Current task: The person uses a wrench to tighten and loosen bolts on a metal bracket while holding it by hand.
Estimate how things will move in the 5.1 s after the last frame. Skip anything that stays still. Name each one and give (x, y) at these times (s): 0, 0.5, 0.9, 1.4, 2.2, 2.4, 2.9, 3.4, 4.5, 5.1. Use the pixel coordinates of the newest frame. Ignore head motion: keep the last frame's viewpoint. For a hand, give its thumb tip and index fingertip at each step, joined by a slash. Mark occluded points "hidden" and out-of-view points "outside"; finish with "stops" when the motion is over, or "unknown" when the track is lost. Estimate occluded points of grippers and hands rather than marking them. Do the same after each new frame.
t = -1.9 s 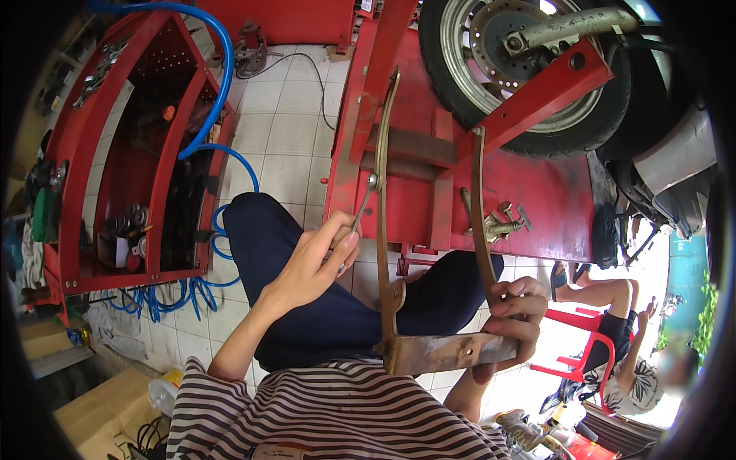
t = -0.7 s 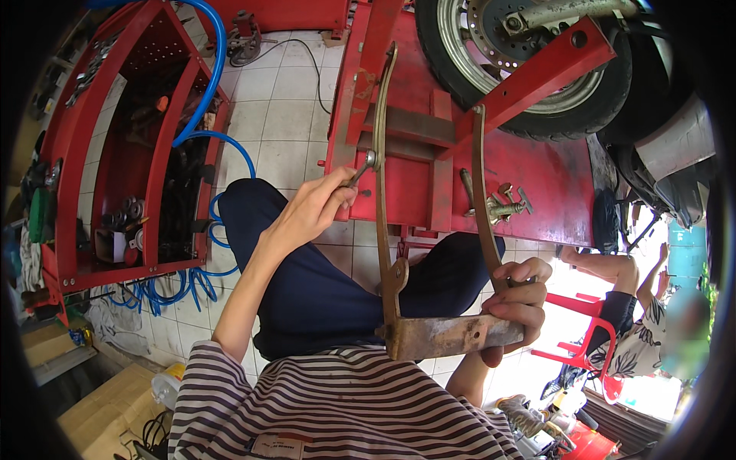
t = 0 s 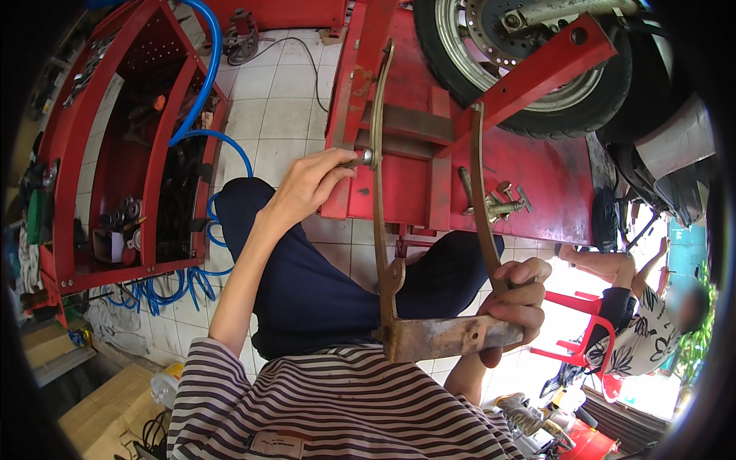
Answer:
silver combination wrench: (351, 163) (341, 177) (346, 183) (352, 183) (357, 154) (359, 148) (361, 142) (358, 149) (350, 210) (378, 98)
left hand: (347, 172)/(351, 158) (344, 194)/(355, 183) (344, 195)/(354, 183) (350, 201)/(345, 196) (344, 164)/(354, 150) (340, 156)/(354, 142) (345, 145)/(357, 133) (354, 153)/(361, 142) (335, 246)/(362, 213) (392, 96)/(385, 84)
right hand: (475, 387)/(491, 310) (476, 386)/(489, 306) (475, 388)/(488, 308) (478, 388)/(492, 311) (477, 382)/(490, 308) (476, 383)/(489, 310) (476, 383)/(488, 314) (471, 385)/(488, 312) (462, 381)/(478, 303) (458, 382)/(475, 301)

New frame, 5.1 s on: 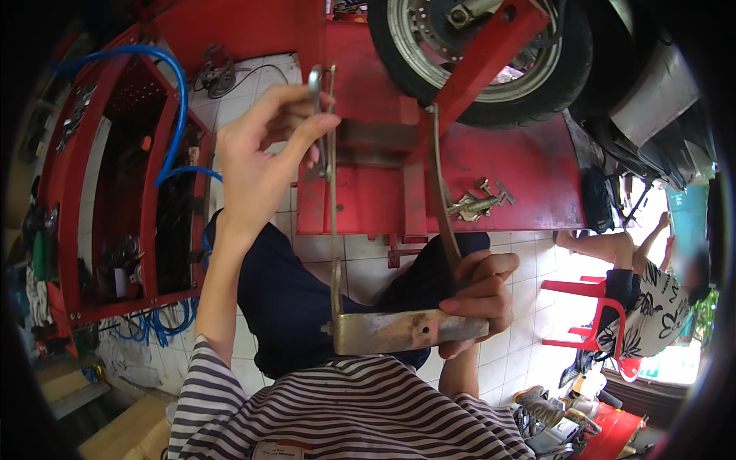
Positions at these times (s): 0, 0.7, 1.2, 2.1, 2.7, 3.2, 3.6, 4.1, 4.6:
silver combination wrench: (317, 121) (313, 136) (266, 126) (287, 156) (305, 148) (298, 154) (300, 162) (301, 140) (307, 139)
left hand: (329, 117)/(324, 106) (317, 126)/(306, 114) (268, 102)/(270, 98) (281, 150)/(283, 136) (299, 141)/(303, 125) (296, 150)/(299, 133) (298, 155)/(298, 143) (294, 119)/(299, 116) (309, 129)/(311, 120)

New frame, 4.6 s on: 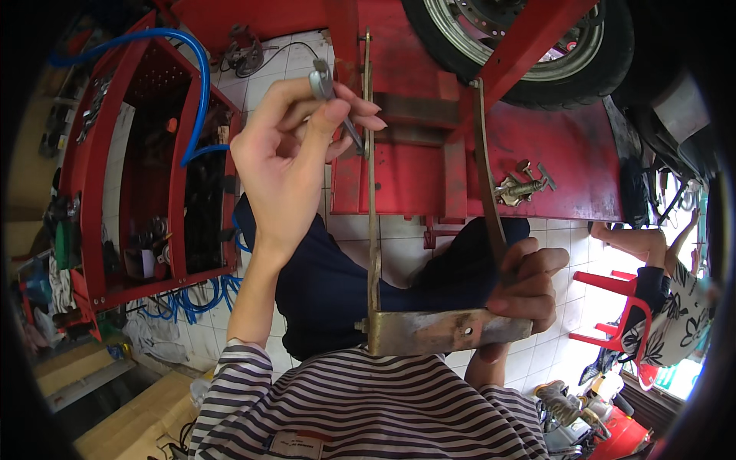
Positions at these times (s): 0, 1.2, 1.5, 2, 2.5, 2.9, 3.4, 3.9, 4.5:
silver combination wrench: (340, 112) (348, 87) (348, 88) (336, 80) (304, 124) (344, 211) (356, 212) (361, 212) (364, 114)
left hand: (342, 101)/(344, 91) (353, 57)/(353, 64) (350, 79)/(354, 75) (336, 69)/(344, 63) (303, 131)/(300, 115) (355, 214)/(347, 197) (357, 226)/(358, 220) (355, 222)/(369, 211) (353, 123)/(349, 110)

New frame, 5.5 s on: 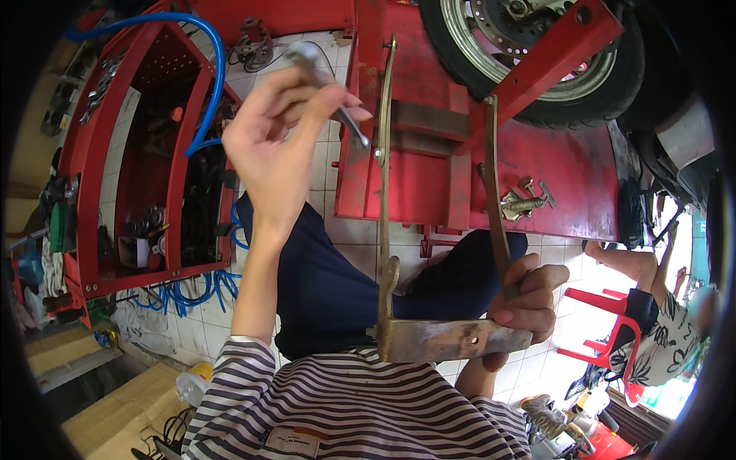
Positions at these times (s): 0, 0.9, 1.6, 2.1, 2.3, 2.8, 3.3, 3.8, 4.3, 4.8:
silver combination wrench: (333, 101) (383, 175) (371, 168) (358, 163) (360, 163) (362, 157) (386, 164) (367, 156) (357, 153) (358, 156)
U-shaped metal bracket: (453, 339) (495, 389) (464, 368) (445, 346) (445, 344) (454, 340) (491, 358) (465, 342) (459, 336) (455, 336)
small silver bolt: (377, 153) (423, 171) (391, 164) (368, 157) (369, 159) hidden hidden hidden hidden hidden
left hand: (330, 85)/(325, 78) (393, 176)/(386, 157) (375, 167)/(376, 148) (364, 160)/(365, 146) (366, 165)/(366, 151) (378, 151)/(371, 160) (392, 159)/(388, 160) (378, 149)/(375, 160) (374, 137)/(367, 171) (378, 139)/(365, 166)
right hand: (464, 390)/(493, 317) (519, 399)/(533, 347) (484, 399)/(507, 338) (453, 385)/(477, 323) (452, 379)/(477, 324) (474, 385)/(488, 317) (513, 397)/(522, 332) (482, 403)/(506, 312) (474, 392)/(503, 302) (463, 398)/(497, 303)

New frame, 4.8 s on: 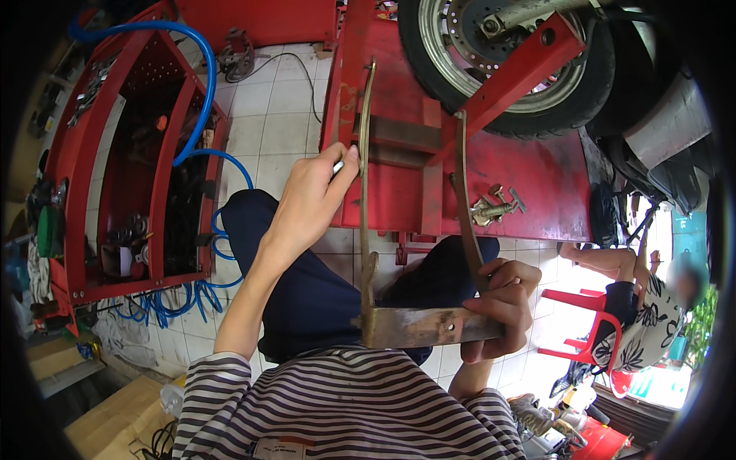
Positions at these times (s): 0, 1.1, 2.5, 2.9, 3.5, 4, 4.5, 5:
silver combination wrench: (338, 167) (340, 179) (329, 178) (335, 189) (329, 183) (328, 179) (332, 193) (326, 179)
left hand: (357, 151)/(344, 176) (353, 167)/(354, 153) (350, 153)/(345, 166) (353, 160)/(351, 160) (349, 159)/(346, 173) (350, 147)/(348, 174) (353, 158)/(349, 169) (350, 144)/(345, 190)

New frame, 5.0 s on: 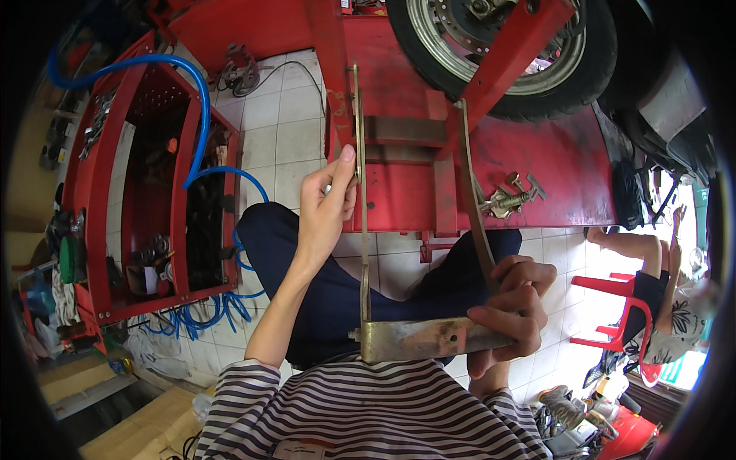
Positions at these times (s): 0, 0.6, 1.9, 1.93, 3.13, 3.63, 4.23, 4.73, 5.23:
silver combination wrench: (328, 189) (338, 200) (342, 187) (341, 186) (340, 180) (334, 177) (337, 197) stops
left hand: (347, 150)/(349, 197) (356, 165)/(358, 180) (357, 157)/(358, 179) (357, 156)/(358, 180) (355, 151)/(353, 180) (355, 146)/(343, 177) (352, 166)/(352, 174) (355, 165)/(353, 184) (351, 159)/(353, 187)
right hand: (450, 390)/(468, 309) (459, 394)/(474, 309) (475, 402)/(491, 303) (476, 402)/(492, 303) (469, 401)/(487, 304) (453, 393)/(473, 311) (451, 393)/(471, 312) (452, 388)/(469, 311) (447, 384)/(470, 308)

